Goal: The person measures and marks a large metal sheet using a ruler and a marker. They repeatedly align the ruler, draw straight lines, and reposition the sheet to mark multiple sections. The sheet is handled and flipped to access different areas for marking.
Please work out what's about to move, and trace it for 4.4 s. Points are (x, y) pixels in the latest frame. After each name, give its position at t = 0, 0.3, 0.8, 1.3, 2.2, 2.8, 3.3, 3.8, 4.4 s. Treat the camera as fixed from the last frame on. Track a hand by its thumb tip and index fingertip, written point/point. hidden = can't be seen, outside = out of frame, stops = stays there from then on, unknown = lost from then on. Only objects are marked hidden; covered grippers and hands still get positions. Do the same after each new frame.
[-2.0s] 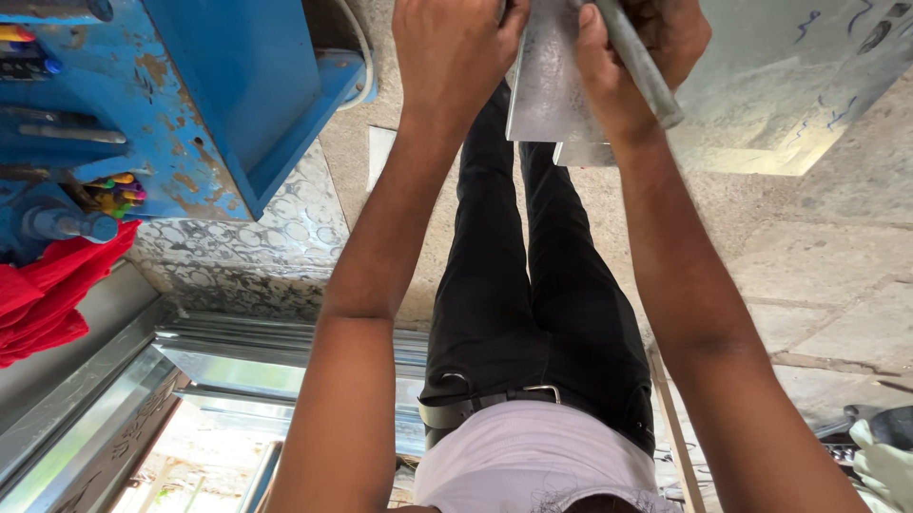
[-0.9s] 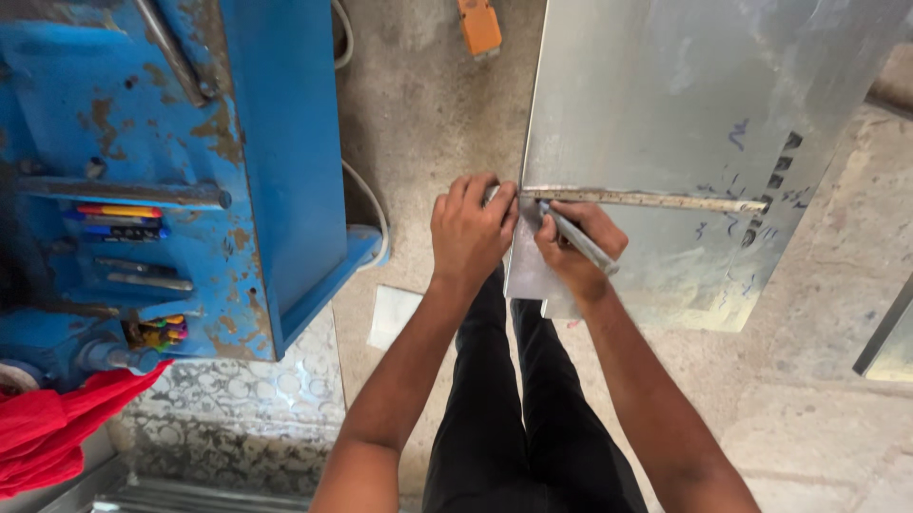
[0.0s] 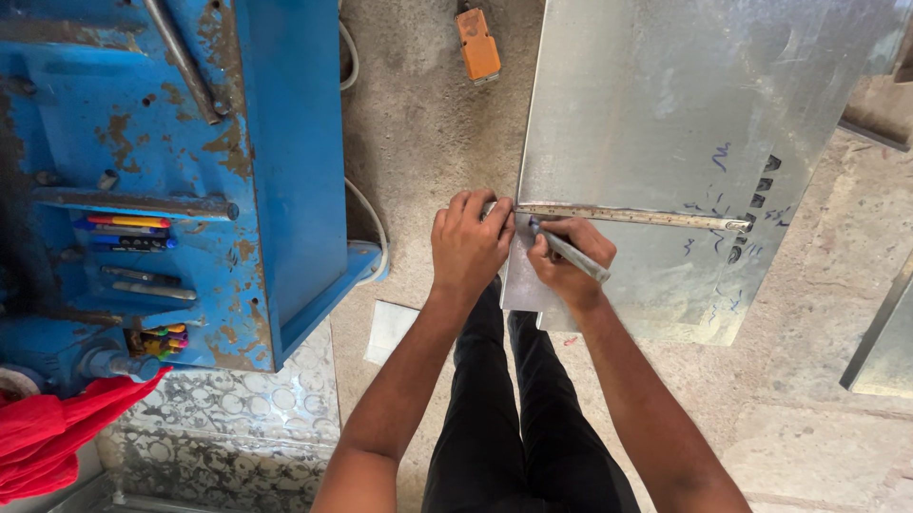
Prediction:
grey marker pen: (571, 252) (576, 248) (597, 241) (592, 282) (743, 339) (727, 315) (733, 317) (731, 314) (740, 314)
small tape measure: (606, 212) (610, 214) (617, 203) (617, 200) (453, 250) (478, 242) (485, 246) hidden hidden
galvanized metal sheet with blue scribbles: (678, 135) (678, 135) (678, 135) (678, 135) (675, 146) (674, 138) (691, 151) (694, 159) (682, 196)
left hand: (510, 217)/(507, 201) (512, 216)/(509, 200) (515, 207)/(513, 193) (518, 197)/(514, 184) (450, 219)/(464, 218) (476, 208)/(493, 221) (484, 210)/(499, 216) (482, 208)/(495, 216) (473, 210)/(494, 213)
right hand: (540, 232)/(547, 226) (546, 227)/(553, 220) (559, 234)/(561, 230) (556, 263)/(556, 260) (744, 311)/(762, 300) (707, 287)/(744, 280) (715, 291)/(746, 282) (709, 289)/(740, 280) (722, 288)/(754, 280)

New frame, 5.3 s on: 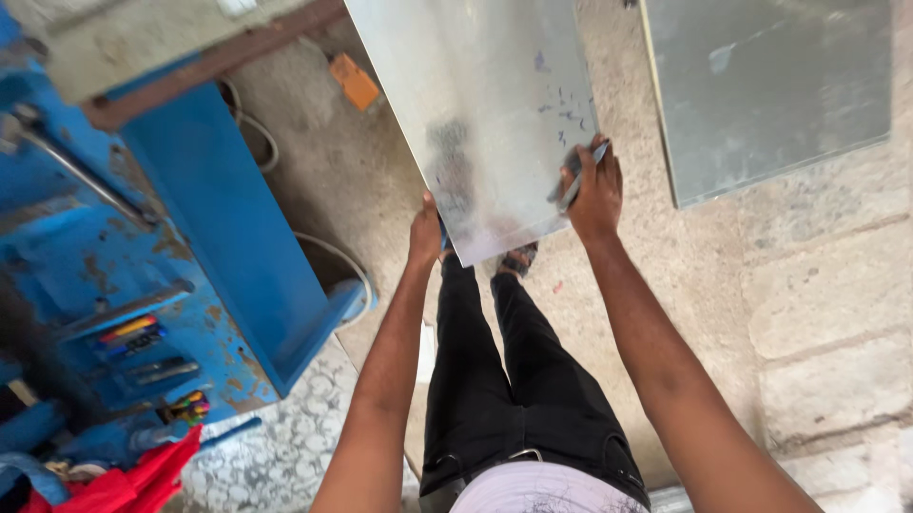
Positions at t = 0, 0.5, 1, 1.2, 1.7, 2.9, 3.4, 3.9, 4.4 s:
grey marker pen: (582, 175) (571, 212) (714, 200) (767, 174) (803, 93) (648, 153) (665, 159) (683, 154) (674, 148)
small tape measure: (442, 235) (447, 199) (452, 182) (476, 167) (587, 165) (516, 190) (494, 191) (482, 193) (456, 207)
galvanized metal sheet with blue scribbles: (485, 107) outside outside outside outside outside outside outside (389, 126)
plain galvanized metal sheet: (770, 86) (770, 86) (770, 86) (770, 86) outside (637, 76) (616, 78) (613, 40) (614, 48)
left hand: (428, 195)/(442, 208) (468, 195)/(460, 190) (474, 182)/(458, 165) (493, 163)/(490, 156) (610, 169)/(586, 142) (542, 184)/(523, 180) (518, 187)/(501, 181) (505, 189)/(487, 184) (391, 218)/(338, 223)
right hand: (565, 171)/(581, 149) (562, 210)/(558, 194) (701, 179)/(723, 158) (750, 151)/(789, 132) (774, 93)/(817, 57) (638, 144)/(638, 129) (659, 137)/(666, 118) (652, 152)/(672, 129) (641, 153)/(664, 127)

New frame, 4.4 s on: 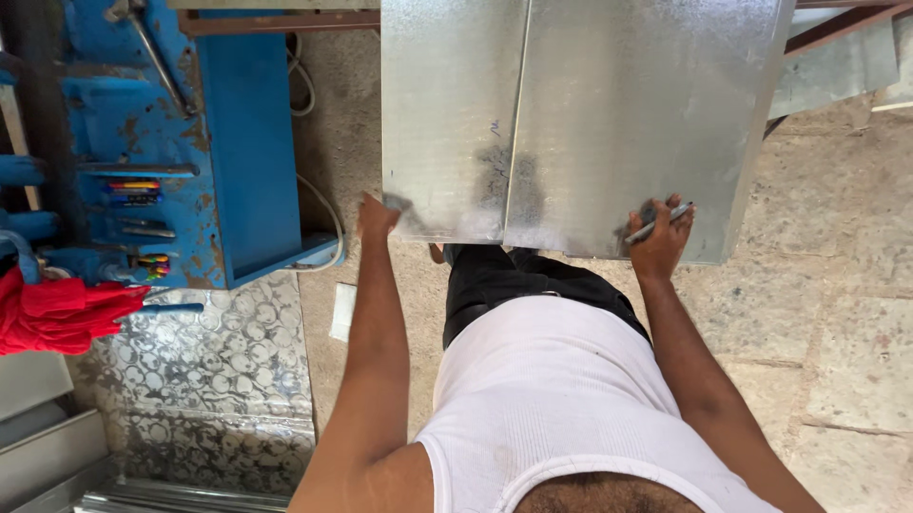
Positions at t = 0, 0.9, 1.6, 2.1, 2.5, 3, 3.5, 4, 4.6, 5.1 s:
grey marker pen: (658, 222) (659, 223) (659, 221) (654, 224) (589, 210) (532, 206) (533, 213) (505, 189) (548, 168) (548, 158)
small tape measure: (465, 213) (421, 221) (434, 211) (499, 218) (439, 203) (383, 192) (392, 182) (451, 186) (461, 150) (452, 146)
plain galvanized metal sheet: (635, 121) (636, 122) (630, 136) (616, 117) (539, 122) (471, 123) (466, 137) (459, 141) stops
left hand: (407, 201)/(359, 189) (435, 225)/(412, 215) (444, 218)/(426, 201) (517, 223)/(504, 213) (458, 204)/(446, 196) (396, 188)/(390, 188) (403, 190)/(383, 167) (455, 193)/(454, 156) (386, 155)/(381, 150) (388, 155)/(382, 146)
right hand: (631, 218)/(654, 203) (633, 218)/(656, 202) (633, 217)/(653, 199) (630, 216)/(649, 202) (564, 210)/(580, 193) (505, 211)/(523, 190) (517, 199)/(535, 188) (475, 187)/(493, 179) (543, 145)/(551, 150) (534, 141)/(545, 145)

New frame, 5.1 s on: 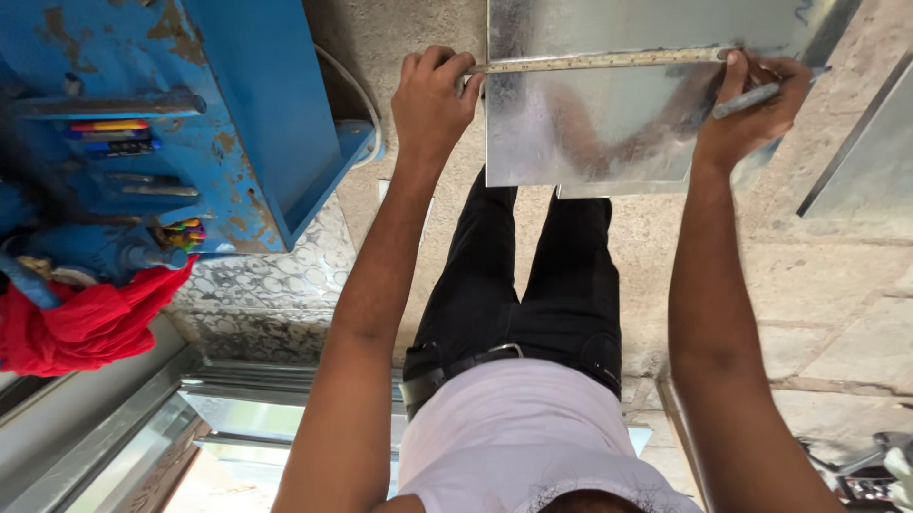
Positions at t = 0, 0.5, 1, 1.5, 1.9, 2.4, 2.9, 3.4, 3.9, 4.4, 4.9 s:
grey marker pen: (759, 94) (764, 118) (563, 113) (548, 114) (550, 117) (552, 117) (553, 124) (560, 126) (601, 179) (645, 224) (608, 242)
small tape measure: (592, 61) (587, 58) (586, 63) (585, 60) (583, 64) (582, 65) (580, 69) (585, 68) (615, 71) (582, 75) (597, 48)
left hand: (479, 79)/(470, 63) (483, 76)/(467, 61) (484, 77)/(469, 61) (485, 76)/(470, 60) (484, 78)/(470, 63) (484, 79)/(469, 63) (484, 82)/(470, 65) (486, 79)/(471, 64) (487, 76)/(476, 61) (466, 95)/(452, 86) (479, 77)/(466, 67)
right hand: (743, 55)/(761, 64) (784, 74)/(794, 78) (527, 89)/(535, 80) (512, 93)/(520, 81) (512, 92)/(520, 82) (512, 94)/(520, 84) (515, 106)/(519, 94) (518, 112)/(524, 101) (554, 154)/(558, 149) (597, 198)/(604, 190) (563, 228)/(568, 216)

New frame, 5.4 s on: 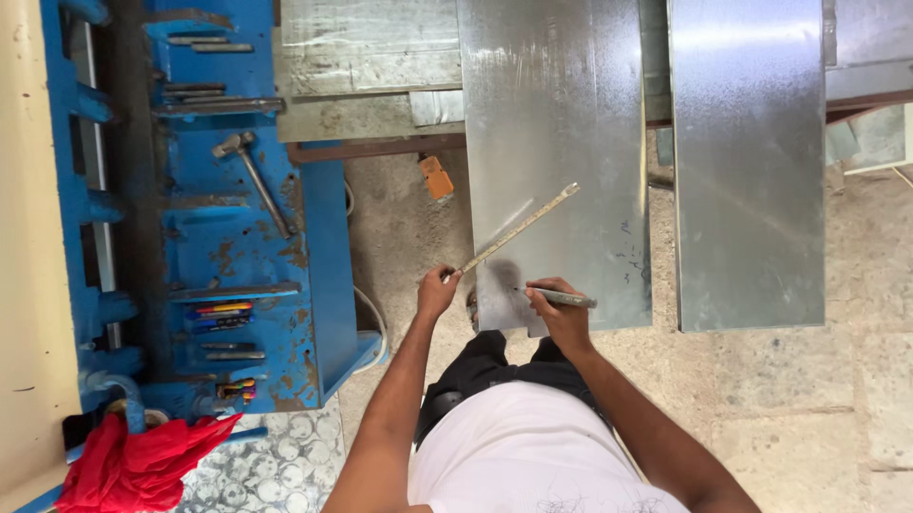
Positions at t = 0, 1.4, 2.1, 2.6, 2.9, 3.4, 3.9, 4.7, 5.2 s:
grey marker pen: (559, 296) (649, 302) (640, 300) (609, 286) (614, 295) (599, 293) (633, 271) (616, 284) (567, 280)
small tape measure: (509, 235) (449, 302) (468, 303) (458, 301) (455, 301) (454, 302) (448, 303) (448, 298) hidden
plain galvanized metal sheet: (552, 143) (552, 143) (584, 180) (577, 181) (564, 176) (547, 180) (542, 178) (542, 187) (493, 178)
left hand: (460, 272)/(454, 271) (465, 297)/(462, 296) (480, 291)/(482, 297) (469, 288)/(461, 287) (469, 291)/(459, 288) (470, 291)/(457, 288) (464, 293)/(455, 297) (458, 288)/(445, 280) (446, 326)/(432, 316)
right hand: (529, 291)/(530, 285) (634, 281)/(632, 271) (620, 285)/(622, 274) (594, 293)/(592, 277) (599, 300)/(597, 280) (590, 302)/(584, 283) (627, 283)/(622, 263) (610, 293)/(605, 274) (572, 300)/(553, 283)

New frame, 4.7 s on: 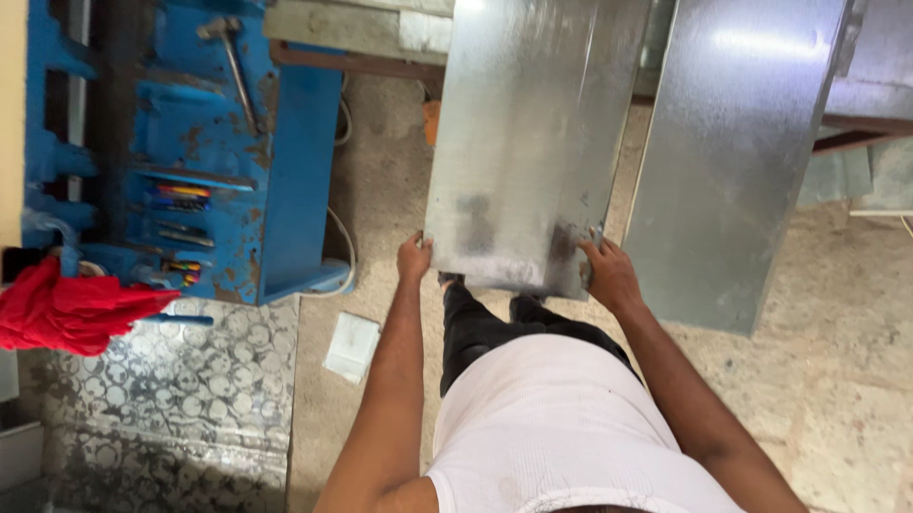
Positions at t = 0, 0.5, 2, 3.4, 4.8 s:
grey marker pen: (591, 256) (544, 245) (582, 267) (744, 285) (682, 281)
plain galvanized metal sheet: (535, 135) (494, 116) (576, 90) (564, 129) (564, 129)
plain galvanized metal sheet: (732, 157) (732, 157) (732, 157) (859, 162) (820, 161)
left hand: (434, 234)/(422, 225) (415, 271)/(403, 259) (487, 274)/(478, 262) (637, 293)/(611, 285) (585, 275)/(568, 274)
right hand: (583, 264)/(581, 244) (544, 267)/(529, 246) (564, 278)/(577, 253) (724, 269)/(757, 263) (659, 272)/(680, 266)

